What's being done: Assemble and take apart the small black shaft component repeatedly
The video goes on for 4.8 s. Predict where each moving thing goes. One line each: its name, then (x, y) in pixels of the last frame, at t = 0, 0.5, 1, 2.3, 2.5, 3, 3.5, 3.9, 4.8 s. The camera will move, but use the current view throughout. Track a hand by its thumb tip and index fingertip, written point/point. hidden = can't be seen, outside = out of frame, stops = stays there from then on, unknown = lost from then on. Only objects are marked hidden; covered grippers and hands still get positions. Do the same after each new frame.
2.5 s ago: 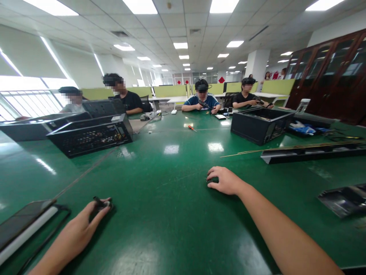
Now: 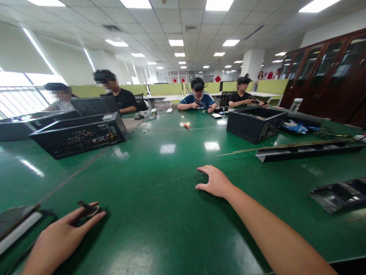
black shaft with cylindrical metal head: (89, 210) (182, 186) (180, 193) stops
left hand: (103, 209)/(99, 205) (182, 191)/(185, 185) (182, 198)/(186, 190) stops
right hand: (196, 187)/(196, 169) (191, 195)/(189, 173) (190, 198)/(186, 192) (189, 196)/(186, 192) (189, 196)/(185, 194) (189, 195)/(186, 195) stops

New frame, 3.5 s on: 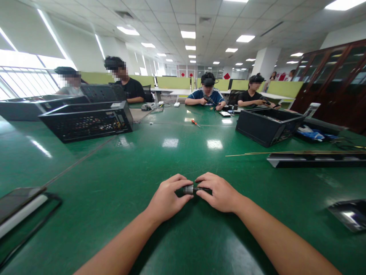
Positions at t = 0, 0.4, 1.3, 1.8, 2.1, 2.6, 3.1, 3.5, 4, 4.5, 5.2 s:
slim black sleeve tube: (204, 191) (205, 191) (205, 190) (206, 190) (206, 190) (207, 189) (207, 188) (208, 186) (209, 185) stops
left hand: (190, 195)/(195, 186) (190, 195)/(194, 186) (190, 195)/(194, 186) (189, 194)/(193, 186) (189, 195)/(193, 185) (188, 194)/(192, 184) (188, 193)/(191, 183) (187, 192)/(191, 182) (186, 190)/(190, 181) stops
right hand: (197, 193)/(195, 193) (198, 193)/(195, 193) (198, 193)/(196, 194) (199, 193)/(197, 193) (199, 193)/(197, 193) (199, 192)/(197, 192) (200, 191)/(198, 191) (202, 190)/(199, 190) (203, 188)/(200, 188) (204, 188)/(201, 189) (207, 187)/(205, 188)

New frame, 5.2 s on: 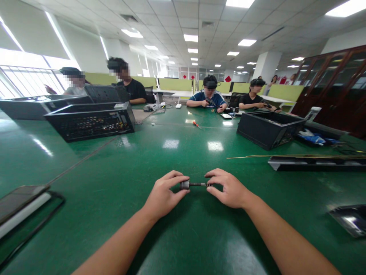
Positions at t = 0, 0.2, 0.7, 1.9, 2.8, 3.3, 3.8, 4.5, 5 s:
black shaft with cylindrical metal head: (188, 185) (185, 179) (110, 197) (104, 208) (104, 208) (104, 208) (120, 198) (193, 187) (189, 189)
slim black sleeve tube: (213, 185) (215, 181) (223, 182) (202, 189) hidden hidden hidden (205, 189) (207, 190)
left hand: (187, 189)/(190, 180) (186, 184)/(187, 176) (115, 201)/(116, 196) (200, 189)/(194, 182) unknown
right hand: (208, 189)/(206, 190) (215, 185)/(214, 188) (217, 187)/(216, 189) (196, 190)/(194, 188) (204, 183)/(202, 172) (204, 185)/(201, 171) (203, 190)/(201, 167) (198, 193)/(197, 188) (200, 193)/(197, 191)

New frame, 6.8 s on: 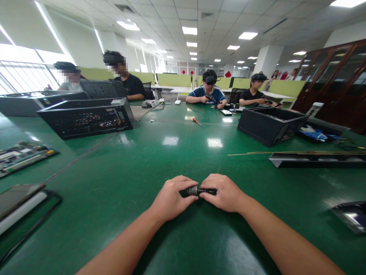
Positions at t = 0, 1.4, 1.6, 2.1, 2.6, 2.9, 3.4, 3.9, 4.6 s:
right hand: (200, 195)/(198, 195) (202, 195)/(200, 195) (203, 194)/(200, 194) (203, 194)/(201, 194) (204, 194)/(202, 193) (204, 194)/(203, 193) (206, 194)/(204, 194) (207, 193)/(205, 192) (208, 191)/(206, 190)

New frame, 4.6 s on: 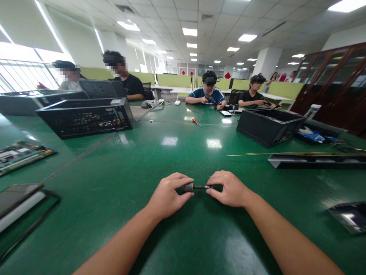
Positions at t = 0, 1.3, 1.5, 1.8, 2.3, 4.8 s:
black shaft with cylindrical metal head: (190, 187) (189, 186) (187, 181) (153, 173) hidden (112, 197)
slim black sleeve tube: (214, 187) (217, 186) (220, 184) (225, 187) (221, 214) hidden
left hand: (191, 193)/(196, 183) (190, 192)/(193, 182) (189, 187)/(190, 177) (158, 178)/(157, 169) unknown
right hand: (207, 191)/(205, 190) (213, 191)/(211, 189) (218, 189)/(220, 190) (226, 193)/(227, 192) (226, 225)/(220, 219) (219, 214)/(200, 198)

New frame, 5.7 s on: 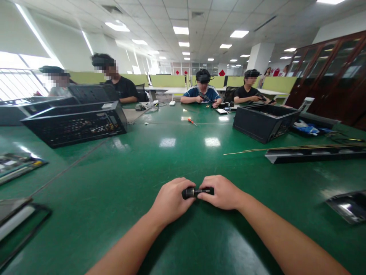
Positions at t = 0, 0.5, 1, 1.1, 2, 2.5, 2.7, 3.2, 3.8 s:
right hand: (199, 197)/(200, 195) (197, 197)/(200, 197) (197, 198)/(199, 198) (198, 198)/(199, 199) (201, 198)/(203, 199) stops

